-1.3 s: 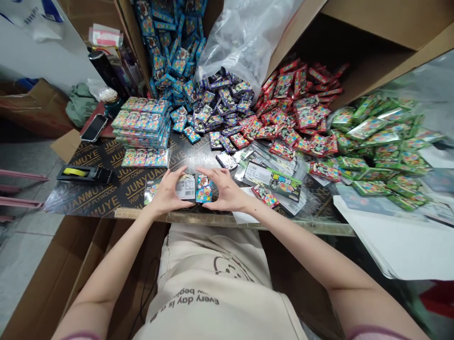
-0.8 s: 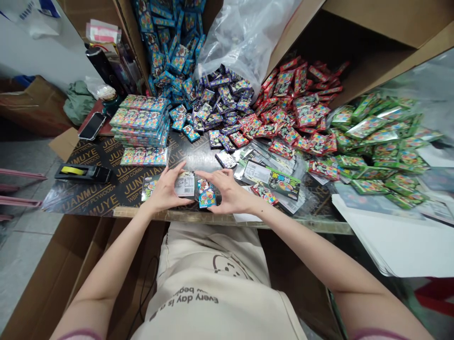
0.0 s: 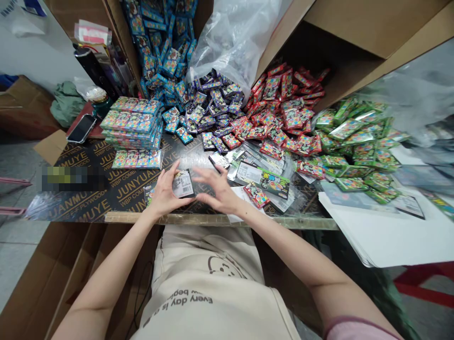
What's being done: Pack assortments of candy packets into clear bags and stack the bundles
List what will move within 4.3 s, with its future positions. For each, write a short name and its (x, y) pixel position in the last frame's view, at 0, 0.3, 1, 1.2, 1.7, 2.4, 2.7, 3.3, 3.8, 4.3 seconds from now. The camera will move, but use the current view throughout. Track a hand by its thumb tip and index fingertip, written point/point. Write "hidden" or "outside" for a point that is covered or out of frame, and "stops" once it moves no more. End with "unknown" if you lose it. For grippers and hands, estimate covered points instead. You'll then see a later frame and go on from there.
purple candy packet: (219, 162) (212, 166) (207, 178) (206, 179) (204, 188) hidden hidden hidden hidden hidden
red candy packet: (231, 142) (231, 142) (231, 142) (231, 142) (231, 142) (229, 137) (216, 155) (205, 182) (192, 177) (211, 177)
left hand: (192, 196)/(178, 160) (190, 197)/(185, 171) (190, 197)/(185, 172) (191, 196)/(183, 168) (194, 201)/(188, 165) (194, 196)/(191, 172) (196, 178)/(192, 171) (195, 174)/(195, 181) (193, 179)/(190, 175) (187, 202)/(184, 172)
right hand: (197, 191)/(192, 168) (215, 170)/(215, 162) (207, 186)/(204, 160) (206, 188)/(198, 163) (202, 199)/(195, 171) (233, 141)/(231, 140) (229, 151)/(227, 150) (209, 190)/(206, 179) (201, 190)/(212, 171) (209, 189)/(218, 162)

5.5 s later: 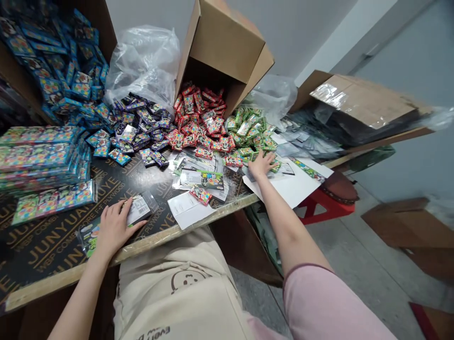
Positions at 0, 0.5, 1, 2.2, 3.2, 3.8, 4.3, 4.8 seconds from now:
clear bag with printed card: (115, 225) (115, 223) (118, 224) (119, 208) (134, 204) (134, 209) (136, 209) (137, 213)
green candy packet: hidden (245, 173) (229, 169) (145, 192) hidden hidden hidden hidden
left hand: (143, 219)/(133, 198) (142, 218)/(132, 198) (149, 213)/(138, 195) (134, 216)/(114, 180) (128, 193)/(111, 179) (113, 189)/(112, 181) (128, 186)/(125, 184) (129, 192)/(124, 197)
right hand: (248, 160)/(259, 151) (241, 177)/(243, 167) (221, 178)/(227, 157) (149, 208)/(134, 181) (135, 171)/(129, 170) (138, 178)/(137, 170) (133, 183)/(137, 180) (166, 174)/(157, 170)

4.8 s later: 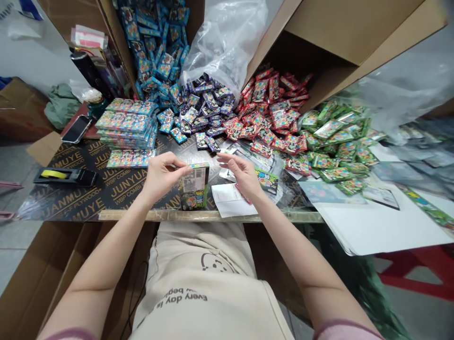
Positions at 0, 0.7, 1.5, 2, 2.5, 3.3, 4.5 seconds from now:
left hand: (191, 166)/(186, 170) (188, 163)/(192, 164) (187, 165)/(183, 169) (183, 166)/(183, 173) (186, 172)/(188, 172) (184, 173)/(187, 173) (186, 180)/(190, 182)
right hand: (228, 158)/(217, 154) (227, 185)/(227, 186) (228, 185)/(222, 183) (222, 174)/(223, 159) (195, 162)/(197, 165) (198, 156)/(195, 129) (189, 172)/(176, 150)

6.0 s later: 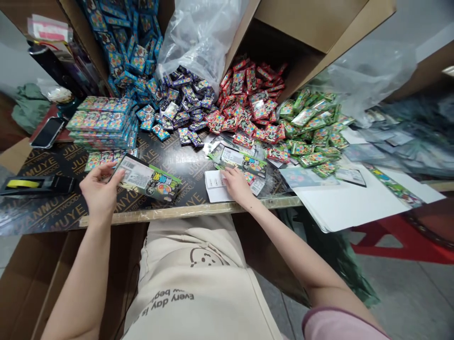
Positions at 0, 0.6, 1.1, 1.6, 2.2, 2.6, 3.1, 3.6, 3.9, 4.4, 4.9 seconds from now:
clear bag with printed card: (149, 179) (156, 180) (170, 169) (175, 184) (175, 184) (174, 185) (175, 186) (176, 182) (117, 157) (109, 158) (109, 158)
white sticker sheet: (221, 186) (214, 185) (214, 183) (208, 179) (221, 152) (227, 155) stops
left hand: (126, 169)/(118, 165) (175, 195)/(184, 170) (167, 156)/(159, 150) (174, 167)/(174, 164) (177, 170)/(180, 168) (174, 168)/(171, 169) (174, 166)/(172, 170) (174, 180)/(168, 169) (123, 166)/(122, 157) (157, 158)/(156, 146) (219, 162)/(218, 167)
right hand: (225, 179)/(219, 172) (220, 176)/(219, 172) (222, 174)/(220, 174) (183, 160)/(182, 143) (189, 166)/(183, 155) (172, 161)/(177, 165) (169, 164)/(172, 165) (187, 147)/(188, 144) (249, 149)/(250, 144) (243, 170)/(257, 157) (246, 184)/(253, 171)

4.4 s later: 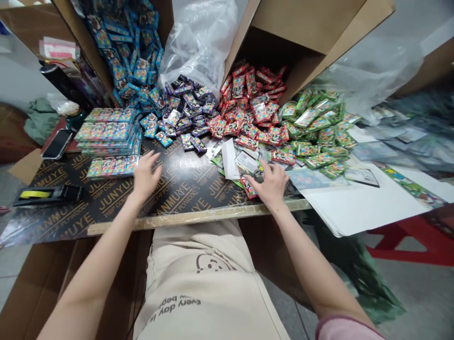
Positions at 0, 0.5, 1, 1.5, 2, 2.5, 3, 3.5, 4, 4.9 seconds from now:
white sticker sheet: (230, 160) (228, 161) (225, 191) (228, 191) (220, 193) stops
red candy packet: (249, 186) (254, 184) (235, 178) (231, 180) stops
clear bag with printed card: (254, 167) (254, 167) (254, 167) (259, 162) (176, 192) (192, 215) (174, 222) (179, 219) (181, 217) (180, 179)
left hand: (160, 166)/(159, 154) (222, 167)/(221, 172) (236, 211)/(235, 206) (220, 207)/(220, 197) (159, 180)/(185, 170) (112, 195)/(170, 188) (173, 215)/(194, 206) (187, 233)/(189, 197) (179, 202)/(184, 210) (175, 179)/(173, 171)
right hand: (247, 175)/(260, 161) (251, 188)/(257, 174) (233, 188)/(233, 188) (272, 176)/(266, 168) (190, 207)/(186, 190) (215, 197)/(213, 200) (190, 188)/(192, 181) (183, 224)/(180, 207) (181, 199)/(182, 197) (183, 186)/(184, 175)

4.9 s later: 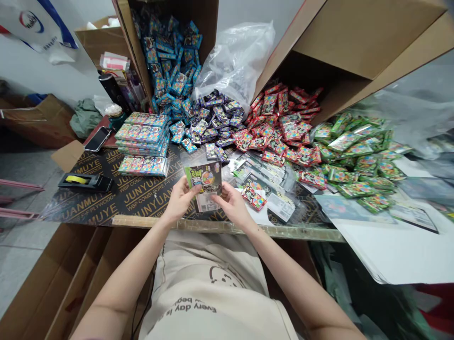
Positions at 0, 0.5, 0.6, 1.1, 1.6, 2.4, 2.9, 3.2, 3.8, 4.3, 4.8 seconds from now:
clear bag with printed card: (205, 186) (209, 194) (209, 195) (211, 199) (213, 201) (175, 192) (174, 192) (167, 198) (169, 192) (167, 185) (173, 189)
blue candy packet: (189, 145) (189, 145) (189, 145) (189, 145) (189, 145) (189, 145) (204, 170) (206, 174) (201, 191) (199, 207) (204, 191)
left hand: (203, 185)/(200, 178) (197, 172)/(209, 177) (194, 171)/(207, 181) (207, 192)/(205, 190) (206, 194)/(207, 196) (153, 186)/(150, 188) (199, 213)/(205, 189) (192, 212)/(197, 190) (194, 204)/(191, 170) (190, 194)/(184, 162) (193, 205)/(192, 167)
right hand: (210, 193)/(210, 183) (228, 169)/(217, 171) (222, 176)/(216, 174) (219, 188)/(217, 183) (221, 187)/(219, 188) (187, 154)/(193, 142) (198, 178)/(203, 162) (205, 182)/(200, 164) (198, 210)/(196, 185) (197, 221)/(195, 201) (200, 204)/(201, 186)

